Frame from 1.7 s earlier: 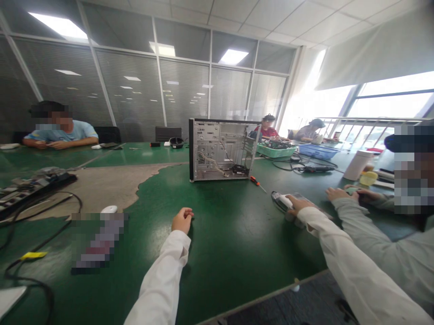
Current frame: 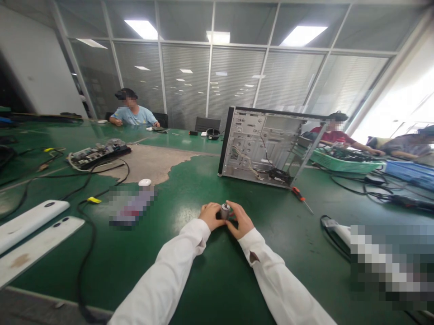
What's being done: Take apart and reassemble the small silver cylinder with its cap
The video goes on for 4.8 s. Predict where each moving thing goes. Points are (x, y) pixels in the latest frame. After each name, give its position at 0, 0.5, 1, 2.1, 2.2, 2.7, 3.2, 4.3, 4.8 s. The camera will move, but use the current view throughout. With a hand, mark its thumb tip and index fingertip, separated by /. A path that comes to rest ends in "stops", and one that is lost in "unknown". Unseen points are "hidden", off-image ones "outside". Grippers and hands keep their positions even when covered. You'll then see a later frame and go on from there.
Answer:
small silver cylinder: (225, 211) (226, 211) (230, 213) (234, 210) (233, 209) (231, 208) (226, 205) (230, 209) (234, 211)
left hand: (227, 223)/(225, 212) (229, 220)/(227, 210) (229, 211)/(229, 208) (236, 220)/(235, 205) (235, 217)/(235, 205) (234, 215)/(229, 206) (229, 210)/(223, 206) (227, 203)/(234, 206) (232, 207)/(231, 211)
right hand: (231, 223)/(229, 202) (230, 220)/(233, 204) (231, 218)/(235, 208) (237, 210)/(233, 215) (237, 209)/(233, 215) (235, 212)/(231, 217) (237, 216)/(235, 211) (227, 221)/(234, 203) (229, 219)/(239, 205)

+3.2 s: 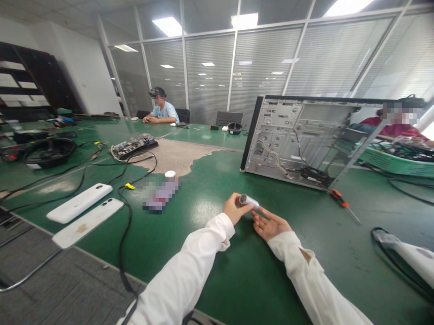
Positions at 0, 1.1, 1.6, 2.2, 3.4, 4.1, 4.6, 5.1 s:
small silver cylinder: (249, 201) (253, 205) (258, 208) stops
left hand: (253, 207)/(246, 202) (250, 199)/(258, 203) (256, 204)/(254, 207) (256, 206)/(252, 206) (182, 190)/(182, 185) (223, 194)/(224, 191) (267, 215)/(263, 206) (263, 210)/(261, 203)
right hand: (261, 214)/(258, 208) (250, 217)/(259, 199) (252, 216)/(264, 203) (248, 219)/(260, 202) (257, 211)/(266, 206) (252, 215)/(263, 205) (255, 220)/(265, 202) (253, 220)/(263, 198)

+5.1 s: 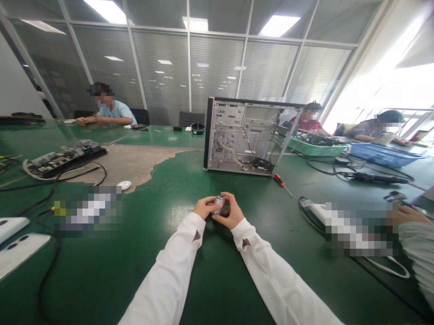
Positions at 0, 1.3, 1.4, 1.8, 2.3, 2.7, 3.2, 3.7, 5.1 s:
small silver cylinder: (218, 205) (218, 209) (220, 209) (215, 203) (213, 197) (215, 196) (204, 198) (219, 202) (206, 199)
left hand: (222, 206)/(221, 200) (220, 200)/(224, 202) (223, 205)/(223, 200) (222, 209)/(220, 199) (220, 203)/(213, 189) (209, 193)/(207, 190) (204, 192)/(213, 192) (225, 205)/(223, 197) (205, 206)/(206, 193)
right hand: (214, 217)/(222, 195) (225, 200)/(223, 199) (227, 199)/(224, 198) (223, 205)/(224, 195) (223, 205)/(224, 196) (222, 206)/(223, 196) (222, 207)/(222, 197) (227, 203)/(229, 195) (231, 209)/(229, 204)

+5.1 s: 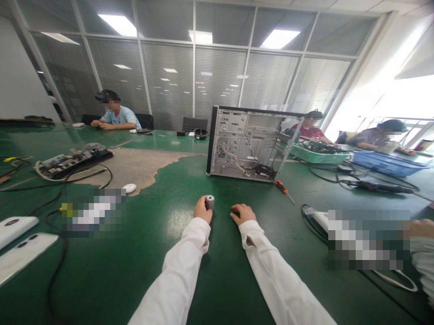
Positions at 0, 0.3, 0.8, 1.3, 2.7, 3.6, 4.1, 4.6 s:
small silver cylinder: (210, 203) (210, 203) (219, 209) (230, 213) (321, 235) stops
small silver cylinder: hidden hidden hidden hidden (339, 254) hidden hidden (314, 242)
left hand: (208, 211)/(210, 197) (206, 212)/(210, 198) (211, 213)/(217, 205) (221, 217)/(226, 213) (218, 212)/(223, 209) stops
right hand: (234, 214)/(233, 210) (251, 215)/(243, 205) (237, 208)/(236, 200) (234, 221)/(234, 206) (234, 216)/(226, 213) (334, 225)/(326, 222) (337, 230)/(329, 217) (307, 243)/(308, 229)

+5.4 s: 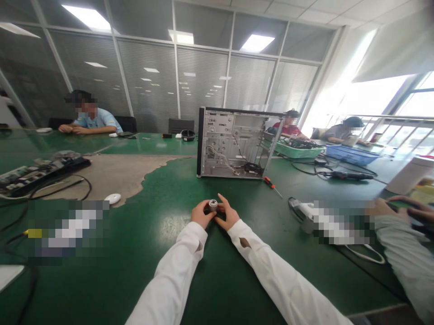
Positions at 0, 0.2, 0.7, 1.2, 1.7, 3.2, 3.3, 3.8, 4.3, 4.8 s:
small silver cylinder: (212, 206) (211, 208) (212, 208) (212, 207) (215, 205) (217, 205) (216, 205) (217, 205) (221, 207) (220, 207)
left hand: (215, 214)/(213, 202) (215, 215)/(214, 204) (212, 210)/(214, 201) (215, 213)/(214, 201) (215, 208)/(207, 193) (214, 203)/(212, 197) (214, 204)/(212, 197) (210, 202)/(211, 197) (212, 204)/(213, 199) (214, 204)/(215, 203)
right hand: (218, 219)/(219, 195) (219, 219)/(219, 196) (219, 219)/(219, 198) (219, 218)/(220, 197) (221, 216)/(221, 197) (218, 212)/(221, 205) (218, 212)/(220, 205) (223, 206)/(220, 206) (227, 204)/(221, 207) (227, 203)/(218, 209)

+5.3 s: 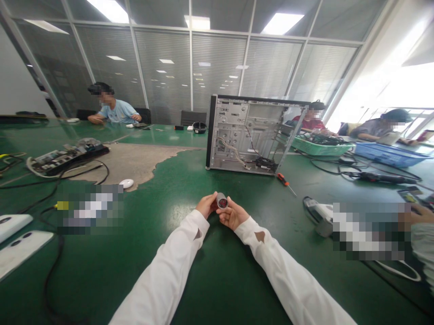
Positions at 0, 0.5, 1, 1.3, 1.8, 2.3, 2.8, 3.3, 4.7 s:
small silver cylinder: (222, 201) (225, 199) (223, 200) (221, 201) (220, 202) (221, 203) (215, 198) stops
tiny dark cap: hidden hidden hidden hidden (222, 199) (225, 201) (232, 199) (232, 206) (232, 207)
left hand: (218, 193)/(221, 199) (220, 195)/(222, 194) (218, 194)/(218, 195) (220, 197)/(219, 192) (225, 208)/(223, 196) (226, 210)/(227, 199) (220, 205)/(216, 191) (208, 204)/(209, 190) (207, 202)/(206, 189)
right hand: (228, 198)/(219, 207) (231, 198)/(227, 202) (229, 200)/(221, 204) (225, 201)/(222, 199) (226, 204)/(225, 195) (227, 203)/(224, 202) (233, 201)/(232, 201) (234, 211)/(233, 200) (242, 203)/(237, 194)

